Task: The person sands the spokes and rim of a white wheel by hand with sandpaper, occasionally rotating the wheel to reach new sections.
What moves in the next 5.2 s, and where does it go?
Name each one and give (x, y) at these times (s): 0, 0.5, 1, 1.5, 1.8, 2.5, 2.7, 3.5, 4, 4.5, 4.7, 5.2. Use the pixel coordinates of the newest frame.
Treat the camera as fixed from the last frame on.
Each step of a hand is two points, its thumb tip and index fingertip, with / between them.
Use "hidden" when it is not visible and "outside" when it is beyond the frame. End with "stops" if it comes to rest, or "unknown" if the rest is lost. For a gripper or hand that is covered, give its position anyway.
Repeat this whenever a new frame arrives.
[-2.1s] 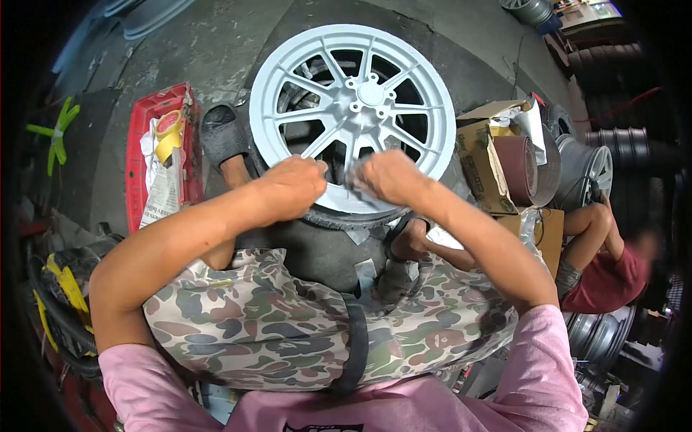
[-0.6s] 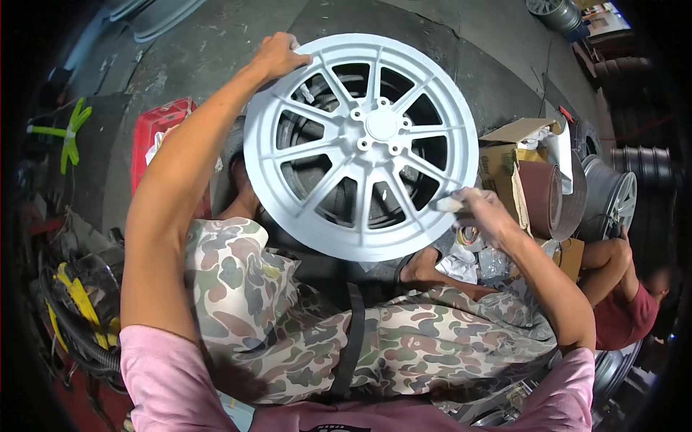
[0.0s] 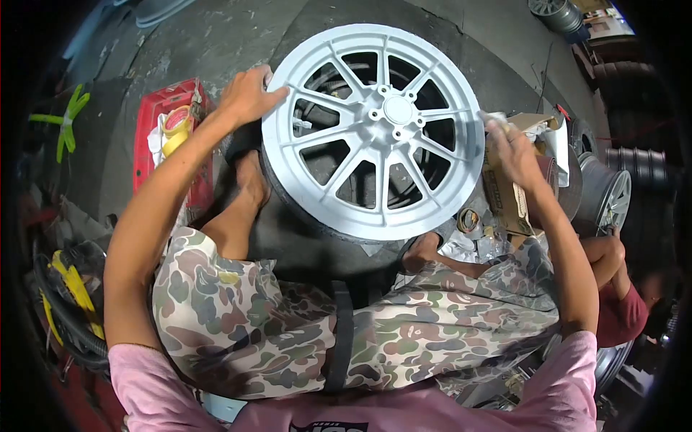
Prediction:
white spoked wheel: (381, 125) (382, 122) (377, 123) (371, 123) (372, 122) (373, 121) (372, 121) (357, 119) (358, 121) (363, 122) (363, 122) (371, 123)
folded piece of sandpaper: (493, 120) (415, 180) (397, 169) (394, 163) (395, 203) (358, 205) (341, 204) (352, 191) (360, 177) (331, 196) (345, 191) (366, 174)
left hand: (285, 88)/(263, 86) (309, 68)/(286, 67) (303, 65)/(278, 65) (298, 65)/(270, 69) (299, 64)/(272, 69) (298, 64)/(272, 69) (297, 64)/(271, 69) stops
right hand: (492, 126)/(483, 119) (419, 196)/(418, 183) (402, 182)/(401, 174) (394, 184)/(391, 165) (394, 214)/(405, 219) (356, 224)/(359, 220) (342, 212)/(346, 211) (352, 214)/(349, 216) (360, 195)/(356, 181) (335, 214)/(330, 203) (344, 212)/(337, 203) (370, 194)/(368, 185)

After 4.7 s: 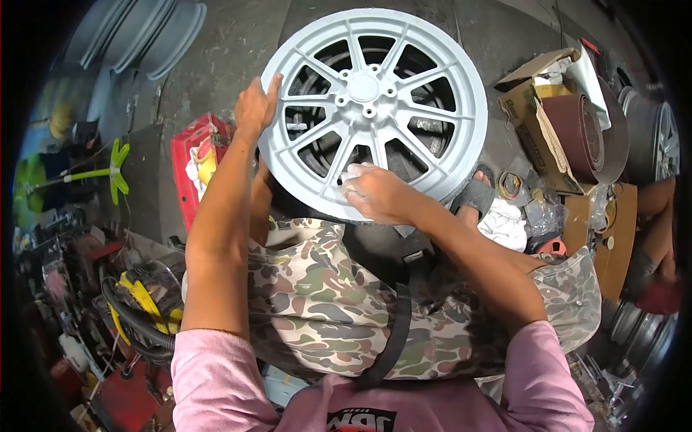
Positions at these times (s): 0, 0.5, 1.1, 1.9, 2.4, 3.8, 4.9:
folded piece of sandpaper: (351, 176) (373, 155) (372, 153) (362, 145) (365, 142) (363, 188) (350, 175)
right hand: (352, 195)/(348, 188) (381, 174)/(379, 165) (375, 166)/(374, 161) (374, 162)/(363, 143) (373, 159)/(362, 137) (366, 198)/(372, 191) (357, 189)/(353, 186)

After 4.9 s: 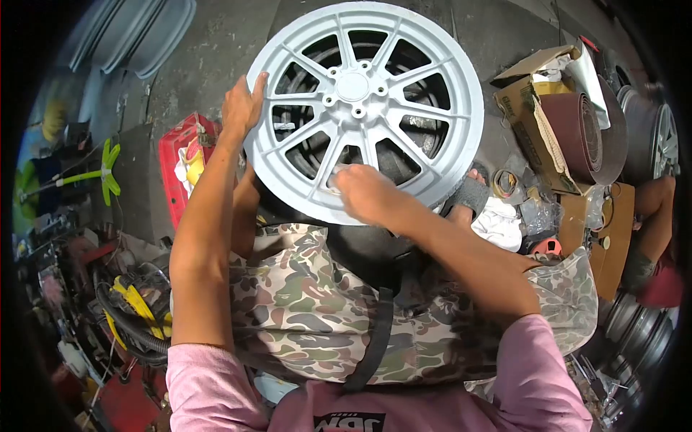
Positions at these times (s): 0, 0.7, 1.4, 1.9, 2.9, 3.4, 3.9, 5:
folded piece of sandpaper: (337, 177) (332, 187) (330, 194) (329, 189) (346, 220) (324, 205) (326, 196) (338, 206)
right hand: (344, 191)/(340, 188) (341, 207)/(341, 207) (336, 210)/(338, 206) (338, 202)/(333, 195) (356, 223)/(357, 220) (333, 213)/(332, 210) (337, 207)/(333, 200) (351, 214)/(334, 204)

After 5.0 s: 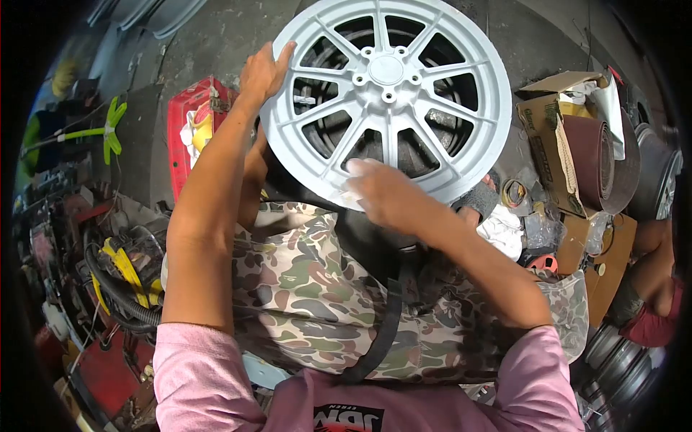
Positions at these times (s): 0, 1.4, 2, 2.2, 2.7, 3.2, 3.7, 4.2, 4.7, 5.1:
folded piece of sandpaper: (353, 190) (376, 135) (413, 178) (365, 168) (370, 178) (402, 180) (404, 188) (394, 158) (391, 130) (379, 126)
left hand: (295, 44)/(273, 53) (295, 45)/(273, 51) (328, 189)/(337, 169) (328, 191)/(341, 172) (323, 192)/(338, 173) (324, 191)/(332, 174) (335, 196)/(340, 182) (358, 203)/(365, 185) (359, 194)/(355, 182) (353, 200)/(340, 165)
right hand: (365, 200)/(349, 187) (374, 143)/(358, 124) (416, 195)/(413, 182) (362, 183)/(379, 182) (368, 192)/(370, 183) (401, 194)/(402, 186) (400, 184)/(413, 195) (391, 162)/(396, 156) (393, 144)/(395, 142) (383, 142)/(387, 142)

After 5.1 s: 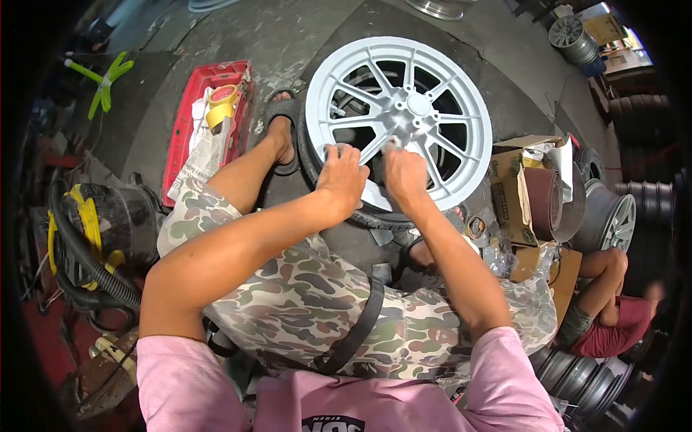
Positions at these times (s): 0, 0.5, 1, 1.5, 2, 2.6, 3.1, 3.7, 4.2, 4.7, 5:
folded piece of sandpaper: (391, 146) (382, 155) (401, 185) (399, 196) (388, 195) (388, 188) (394, 192) (368, 178) (362, 174) (387, 182) (357, 167)
left hand: (358, 201)/(353, 169) (351, 203)/(353, 172) (351, 167)/(358, 160) (355, 202)/(359, 190) (355, 202)/(361, 188) (349, 205)/(356, 191) (345, 190)/(347, 176) (332, 186)/(341, 173) (323, 189)/(330, 177) (326, 186)/(332, 175) (323, 182)/(332, 176)
right hand: (392, 159)/(393, 160) (382, 160)/(387, 159) (397, 190)/(395, 197) (397, 204)/(409, 210) (390, 186)/(399, 191) (382, 199)/(387, 195) (392, 199)/(395, 195) (362, 190)/(363, 185) (357, 186)/(357, 178) (381, 189)/(385, 187) (355, 171)/(361, 174)

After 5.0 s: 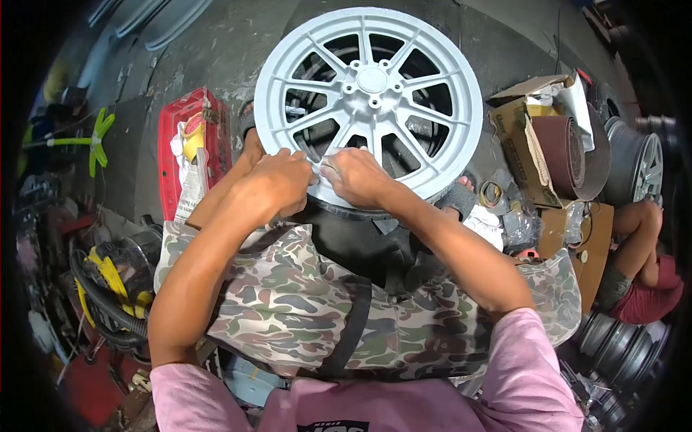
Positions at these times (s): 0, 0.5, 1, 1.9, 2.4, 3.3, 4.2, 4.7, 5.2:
folded piece of sandpaper: (328, 166) (330, 160) (351, 185) (371, 187) (349, 190) (462, 175) (465, 210) (468, 218) (481, 220)
left hand: (289, 195)/(301, 184) (281, 180)/(295, 176) (256, 141)/(274, 125) (250, 151)/(267, 127) (246, 158)/(264, 132) (298, 197)/(306, 178) (356, 210)/(364, 199) (343, 199)/(345, 193) (354, 196)/(354, 194)
right hand: (326, 172)/(335, 172) (328, 165)/(330, 176) (357, 207)/(346, 195) (378, 208)/(369, 196) (352, 209)/(344, 194) (457, 192)/(451, 172) (470, 219)/(470, 206) (466, 226)/(477, 215) (465, 233)/(475, 219)

